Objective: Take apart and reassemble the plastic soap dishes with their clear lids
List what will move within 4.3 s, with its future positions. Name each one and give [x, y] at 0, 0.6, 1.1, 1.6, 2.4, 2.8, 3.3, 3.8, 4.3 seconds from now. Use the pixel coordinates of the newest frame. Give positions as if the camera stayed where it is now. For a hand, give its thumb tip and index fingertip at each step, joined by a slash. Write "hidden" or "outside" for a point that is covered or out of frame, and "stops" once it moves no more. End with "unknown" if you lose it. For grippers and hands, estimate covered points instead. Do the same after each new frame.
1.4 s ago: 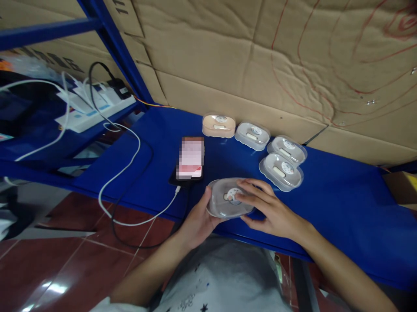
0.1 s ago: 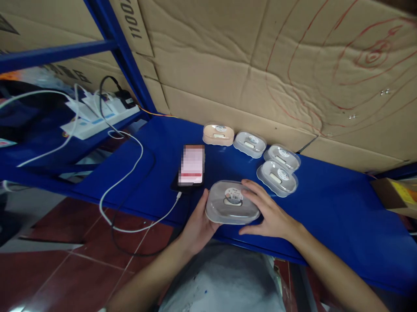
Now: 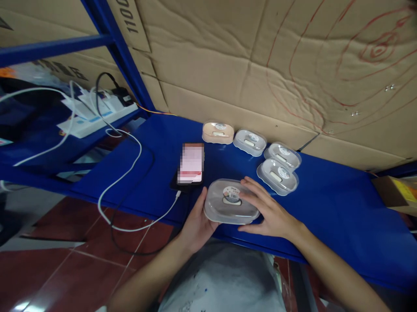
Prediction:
clear soap dish lid with sticker: [231, 199] [232, 201] [230, 160] stops
grey slotted soap dish insert: [230, 204] [231, 205] [230, 162] stops
cream soap dish base: [231, 203] [232, 204] [230, 162] stops
clear soap dish lid with sticker: [278, 175] [278, 175] [278, 175] [274, 183] [281, 175] stops
grey slotted soap dish insert: [277, 178] [277, 178] [277, 178] [271, 186] [253, 218] [260, 207] [267, 190] [269, 190] [271, 190]
cream soap dish base: [276, 178] [276, 178] [276, 178] [271, 186] [252, 218] [251, 226] [252, 231] [240, 218] [249, 222]
left hand: [210, 188]/[226, 186] [209, 189]/[222, 184] [215, 192]/[225, 186] [236, 214]/[236, 194] [250, 241]/[250, 207] [245, 237]/[242, 200] [240, 252]/[250, 228] [225, 233]/[238, 216] [238, 241]/[244, 206]
right hand: [240, 230]/[238, 194] [244, 228]/[243, 197] [242, 175]/[231, 158] [271, 201]/[270, 178] [262, 237]/[252, 215] [266, 226]/[260, 210] [268, 209]/[265, 189] [243, 240]/[237, 214] [272, 214]/[269, 197]

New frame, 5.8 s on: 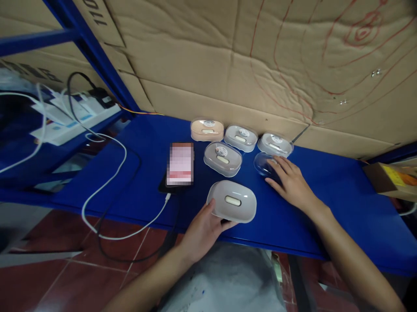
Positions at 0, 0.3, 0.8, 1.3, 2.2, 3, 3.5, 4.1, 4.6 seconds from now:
clear soap dish lid with sticker: [270, 166] [268, 176] [237, 199] [250, 190] [276, 148] stops
grey slotted soap dish insert: [232, 201] [235, 201] [234, 203] [248, 193] [275, 151] stops
cream soap dish base: [233, 201] [236, 201] [235, 203] [250, 193] [275, 151] stops
clear soap dish lid with sticker: [276, 144] [276, 144] [276, 144] [276, 144] [302, 181] [257, 192] [264, 171] [268, 168] [268, 168]
grey slotted soap dish insert: [275, 146] [275, 146] [275, 146] [275, 146] [301, 184] [244, 217] [249, 217] [259, 197] [263, 187]
cream soap dish base: [275, 147] [275, 147] [275, 147] [275, 147] [302, 184] [244, 218] [251, 217] [246, 221] [249, 224]
left hand: [215, 197]/[225, 190] [213, 194]/[228, 190] [214, 197]/[233, 193] [223, 203]/[223, 185] [236, 222]/[242, 208] [238, 236]/[238, 204] [236, 238]/[239, 214] [240, 242]/[242, 216] [236, 246]/[245, 219]
right hand: [268, 180]/[267, 162] [263, 188]/[263, 169] [233, 224]/[231, 196] [246, 210]/[243, 184] [299, 195]/[311, 189] [260, 207]/[257, 190] [268, 188]/[260, 174] [261, 213]/[256, 190] [252, 248]/[244, 211]

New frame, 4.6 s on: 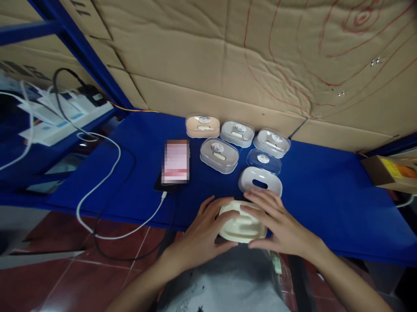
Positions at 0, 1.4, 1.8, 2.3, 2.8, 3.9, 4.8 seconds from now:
clear soap dish lid with sticker: [219, 154] [219, 154] [219, 154] [219, 154] [219, 154] [219, 154] [216, 169]
grey slotted soap dish insert: [219, 157] [219, 157] [219, 157] [219, 157] [219, 157] [219, 157] [216, 174]
cream soap dish base: [219, 157] [219, 157] [219, 157] [219, 157] [219, 157] [219, 157] [215, 174]
clear soap dish lid with sticker: [264, 161] [264, 161] [264, 161] [258, 168] [228, 199] [259, 169] [264, 166]
grey slotted soap dish insert: [260, 183] [228, 203] [228, 201] [229, 201] [227, 203] [258, 172] [263, 168]
cream soap dish base: [242, 221] [228, 203] [228, 201] [229, 201] [227, 203] [258, 173] hidden
left hand: [234, 242]/[242, 215] [211, 197]/[223, 193] [211, 194]/[223, 189] [209, 191]/[221, 186] [210, 190]/[228, 190] [216, 199]/[220, 181] [189, 183]/[210, 178]
right hand: [249, 243]/[241, 208] [234, 224]/[223, 212] [237, 223]/[227, 206] [256, 180]/[257, 163] [234, 222]/[229, 193] [258, 184]/[259, 161] [220, 189]/[220, 158]

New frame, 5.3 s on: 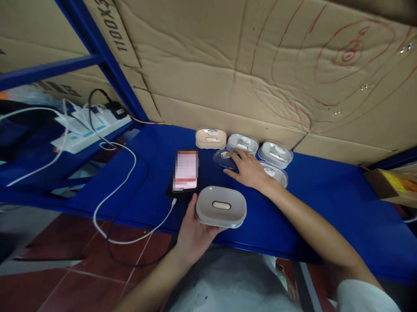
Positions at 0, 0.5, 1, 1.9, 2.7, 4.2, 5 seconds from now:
clear soap dish lid with sticker: [227, 159] [229, 161] [229, 161] [229, 161] [229, 161] [228, 159] [225, 193]
grey slotted soap dish insert: [221, 206] [218, 205] [231, 191] [225, 183] [228, 182] [225, 202] [226, 199]
cream soap dish base: [221, 206] [219, 205] [220, 215] [224, 218] [228, 220] [225, 203] [226, 199]
left hand: [200, 195]/[216, 192] [198, 195]/[212, 190] [206, 199]/[217, 195] [222, 213]/[212, 192] [215, 221]/[227, 205] [214, 202]/[210, 186] [205, 193]/[220, 188]
right hand: [226, 170]/[227, 154] [224, 227]/[215, 200] [236, 212]/[231, 188] [233, 240]/[225, 203] [239, 203]/[230, 190] [234, 172]/[229, 157] [235, 212]/[226, 185]

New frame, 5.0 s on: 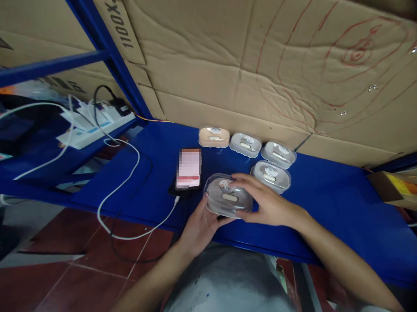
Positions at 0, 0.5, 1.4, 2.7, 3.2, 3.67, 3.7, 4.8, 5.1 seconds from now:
clear soap dish lid with sticker: [229, 192] [230, 196] [232, 201] [229, 164] stops
grey slotted soap dish insert: [229, 198] [228, 199] [227, 202] [229, 166] stops
cream soap dish base: [229, 198] [228, 199] [227, 202] [229, 166] stops
grey slotted soap dish insert: [270, 179] [270, 179] [270, 179] [268, 181] [256, 212] [255, 215] [255, 215] [265, 192] [262, 189]
cream soap dish base: [270, 179] [270, 179] [270, 179] [269, 182] [255, 212] [253, 217] [254, 218] [254, 230] [253, 227]
left hand: [208, 192]/[223, 187] [207, 193]/[222, 188] [210, 201]/[224, 192] [231, 213]/[237, 208] [245, 235]/[253, 218] [245, 233]/[248, 224] [245, 233]/[248, 224] [247, 247]/[254, 226] [249, 245]/[249, 227]
right hand: [238, 211]/[230, 184] [239, 220]/[233, 194] [241, 222]/[234, 203] [267, 194]/[265, 168] [268, 193]/[267, 168] [262, 230]/[253, 206] [260, 239]/[251, 213] [280, 165]/[277, 152] [263, 202]/[254, 197]

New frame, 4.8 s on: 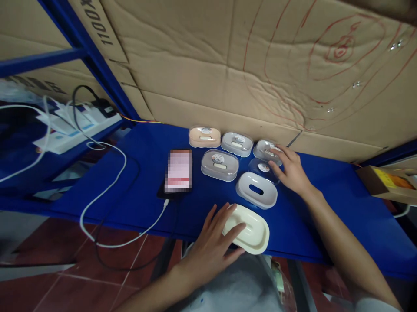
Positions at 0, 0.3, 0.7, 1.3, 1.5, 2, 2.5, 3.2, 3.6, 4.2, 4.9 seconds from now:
clear soap dish lid with sticker: [265, 171] [265, 170] [265, 170] [265, 170] [265, 170] [265, 170] [265, 170] [258, 175] [230, 203] [231, 205] [269, 177]
grey slotted soap dish insert: [256, 190] [253, 187] [258, 187] [258, 187] [258, 187] [250, 186] [229, 209] [221, 204] [224, 205] [225, 207] [268, 179]
cream soap dish base: [246, 229] [244, 225] [236, 211] [234, 212] [231, 208] [224, 216] [230, 209] [222, 204] [225, 205] [226, 206] [269, 179]
left hand: [239, 246]/[245, 225] [240, 244]/[240, 226] [224, 228]/[216, 225] [227, 225]/[224, 202] [224, 215]/[221, 196] [209, 205]/[217, 198] [209, 213]/[228, 202] [199, 197]/[215, 190] [207, 198]/[227, 193] [208, 204]/[229, 197] [219, 213]/[218, 194]
right hand: [271, 162]/[267, 149] [253, 201]/[244, 195] [241, 226]/[235, 221] [233, 227]/[220, 215] [249, 214]/[239, 203] [245, 203]/[243, 186] [226, 239]/[218, 218] [255, 187]/[255, 170] [230, 232]/[229, 196] [226, 233]/[229, 201] [267, 193]/[268, 168]

